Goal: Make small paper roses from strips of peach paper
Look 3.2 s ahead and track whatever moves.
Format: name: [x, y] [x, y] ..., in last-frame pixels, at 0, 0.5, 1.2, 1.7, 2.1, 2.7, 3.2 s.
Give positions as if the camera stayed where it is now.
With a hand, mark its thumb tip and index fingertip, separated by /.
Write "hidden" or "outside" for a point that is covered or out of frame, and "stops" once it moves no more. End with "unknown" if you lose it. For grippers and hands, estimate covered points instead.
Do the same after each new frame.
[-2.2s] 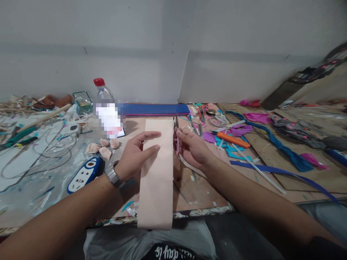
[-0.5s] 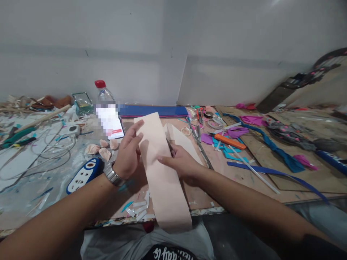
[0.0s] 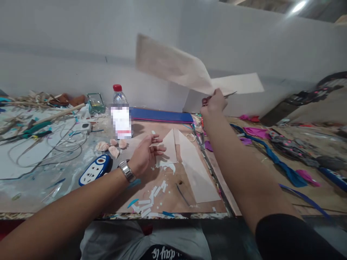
wide peach paper strip stack: [167, 131] [166, 111] [169, 125] stops
pink-handled scissors: [186, 125] [189, 113] [195, 130] [202, 133] [199, 137] [215, 142] [215, 142]
thin translucent peach paper strip: [184, 148] [184, 148] [180, 147] [187, 146] [190, 146] [182, 146] [144, 152]
left hand: [154, 135]/[160, 136] [157, 137]/[163, 140] [173, 163]/[176, 160] [167, 166]/[170, 161] [164, 152]/[164, 154] [146, 131]/[139, 130] [83, 136]/[75, 135]

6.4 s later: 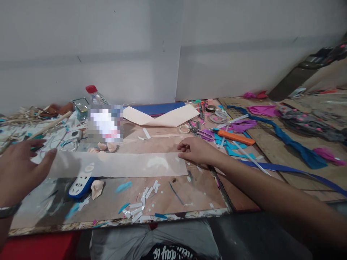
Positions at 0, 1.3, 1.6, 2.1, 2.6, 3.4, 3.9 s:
thin translucent peach paper strip: [117, 165] [116, 163] [112, 166] [112, 165] [112, 165] [107, 167] [106, 167]
right hand: [180, 155]/[178, 152] [172, 142]/[168, 142] [185, 155]/[175, 148] [175, 153]/[175, 153] [174, 154]/[171, 148] [173, 153]/[171, 148] [169, 156]/[169, 154]

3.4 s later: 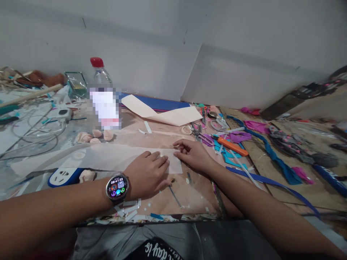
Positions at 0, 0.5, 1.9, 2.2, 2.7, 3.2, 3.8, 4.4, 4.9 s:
left hand: [171, 182]/[169, 163] [172, 182]/[171, 163] [161, 167]/[168, 159] [160, 166]/[167, 161] [161, 163]/[169, 154] [162, 164]/[168, 151] stops
right hand: [175, 153]/[173, 147] [171, 155]/[170, 153] [173, 157]/[170, 157] stops

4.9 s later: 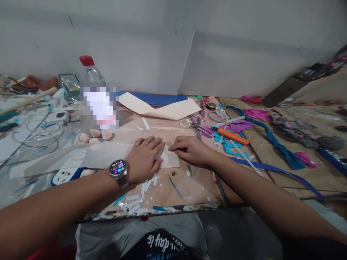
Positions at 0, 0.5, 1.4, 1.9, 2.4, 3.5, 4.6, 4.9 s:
thin translucent peach paper strip: [100, 155] [97, 155] [94, 156] [93, 155] [94, 155] stops
pile of small white paper scraps: [134, 199] [134, 199] [134, 200] [133, 201] [125, 205] [107, 210] [103, 213] [121, 214]
right hand: [175, 150]/[167, 151] [162, 185]/[154, 177] [154, 225]/[150, 186] [147, 233]/[139, 192] outside/[129, 201] [115, 255]/[109, 210] [103, 246]/[102, 210] [163, 150]/[159, 150]

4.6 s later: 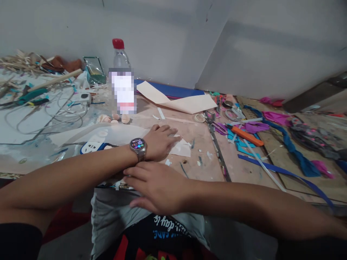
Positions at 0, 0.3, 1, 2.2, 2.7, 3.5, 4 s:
pile of small white paper scraps: [122, 185] [137, 189] stops
left hand: [174, 143]/[182, 138] [175, 143]/[180, 139] [173, 144]/[183, 137] [171, 151]/[184, 141] stops
right hand: [129, 206]/[125, 180] [181, 138]/[176, 138] [187, 140]/[183, 137] [188, 139]/[183, 137] [190, 139]/[188, 141] [187, 139]/[182, 140] [189, 140]/[185, 142]

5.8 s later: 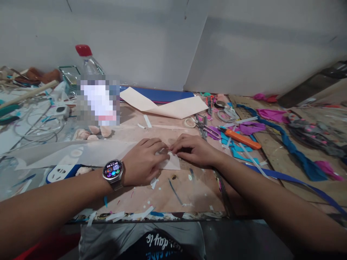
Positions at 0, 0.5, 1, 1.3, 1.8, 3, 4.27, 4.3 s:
left hand: [160, 167]/[170, 159] [160, 166]/[168, 159] [164, 166]/[169, 158] [162, 160]/[164, 155] [162, 162]/[163, 155] [167, 166]/[169, 154] [168, 169]/[167, 159] [168, 169]/[167, 159]

